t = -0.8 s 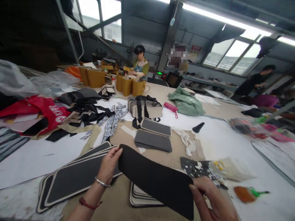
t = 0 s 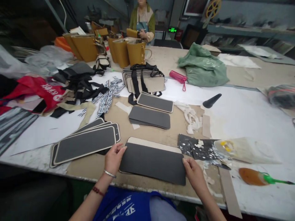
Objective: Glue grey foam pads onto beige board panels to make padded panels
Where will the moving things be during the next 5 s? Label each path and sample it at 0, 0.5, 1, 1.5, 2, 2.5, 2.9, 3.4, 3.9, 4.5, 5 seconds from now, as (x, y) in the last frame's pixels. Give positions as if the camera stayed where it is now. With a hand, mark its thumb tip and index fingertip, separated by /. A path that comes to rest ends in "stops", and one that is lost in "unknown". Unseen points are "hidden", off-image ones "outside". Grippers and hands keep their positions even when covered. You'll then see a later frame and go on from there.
grey foam pad: (153, 163) (155, 158) (154, 157) (150, 155) (152, 156) (153, 157) (154, 157) (152, 156) stops
left hand: (126, 147)/(123, 145) (130, 142)/(128, 141) (130, 142)/(128, 141) (130, 142)/(127, 141) (130, 142)/(128, 141) (130, 142)/(128, 141) (130, 143)/(129, 141) (130, 143)/(128, 140) (130, 144)/(128, 140) (140, 153)/(140, 143) (143, 157)/(146, 145)
right hand: (184, 160)/(185, 166) (182, 154)/(183, 159) (181, 154)/(182, 159) (181, 153)/(181, 159) (180, 153)/(180, 159) (179, 153)/(181, 159) (179, 155)/(181, 159) (179, 155)/(180, 159) (179, 155)/(180, 158) (179, 154)/(181, 159) (170, 152)/(175, 148)

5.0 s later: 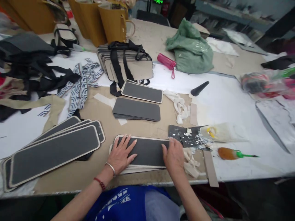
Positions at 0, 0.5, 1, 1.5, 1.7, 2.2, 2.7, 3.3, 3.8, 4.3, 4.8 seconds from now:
grey foam pad: (144, 152) (144, 152) (144, 152) (144, 152) (144, 152) (145, 152) (145, 151) (146, 150) (151, 150) (171, 150) (134, 148)
beige board panel: (144, 152) (144, 152) (144, 152) (144, 152) (144, 152) (145, 152) (145, 151) (146, 150) (152, 150) (174, 151) (135, 148)
left hand: (134, 154)/(136, 141) (134, 154)/(135, 141) (134, 154)/(135, 140) (135, 154)/(133, 139) (135, 153)/(134, 139) (110, 148)/(109, 139) (115, 140)/(117, 136) (126, 146)/(125, 146) (140, 149)/(135, 148) (159, 151)/(143, 147) (119, 146)/(112, 133)
right hand: (162, 146)/(166, 140) (149, 150)/(154, 137) (164, 147)/(169, 137) (176, 149)/(172, 144) (171, 152)/(168, 151) (169, 151)/(169, 150) (170, 151)/(169, 148) (171, 150)/(170, 150) (175, 149)/(172, 152) (180, 147)/(169, 150) (168, 145)/(162, 148)

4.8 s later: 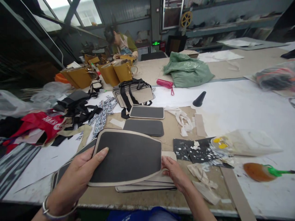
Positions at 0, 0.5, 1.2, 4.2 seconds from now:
grey foam pad: (129, 157) (139, 146) (147, 134) hidden
beige board panel: (129, 157) (139, 146) (147, 134) hidden
grey foam pad: (10, 161) (10, 161) (10, 161) outside
left hand: (110, 150)/(111, 144) (118, 142)/(120, 140) (126, 128)/(127, 129) outside
right hand: (164, 157)/(161, 161) (167, 146)/(171, 152) (166, 132)/(170, 138) unknown

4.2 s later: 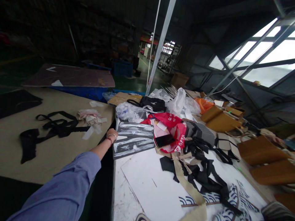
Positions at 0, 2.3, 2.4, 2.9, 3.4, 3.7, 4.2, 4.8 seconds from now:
grey foam pad: (135, 131) outside hidden hidden hidden hidden hidden hidden

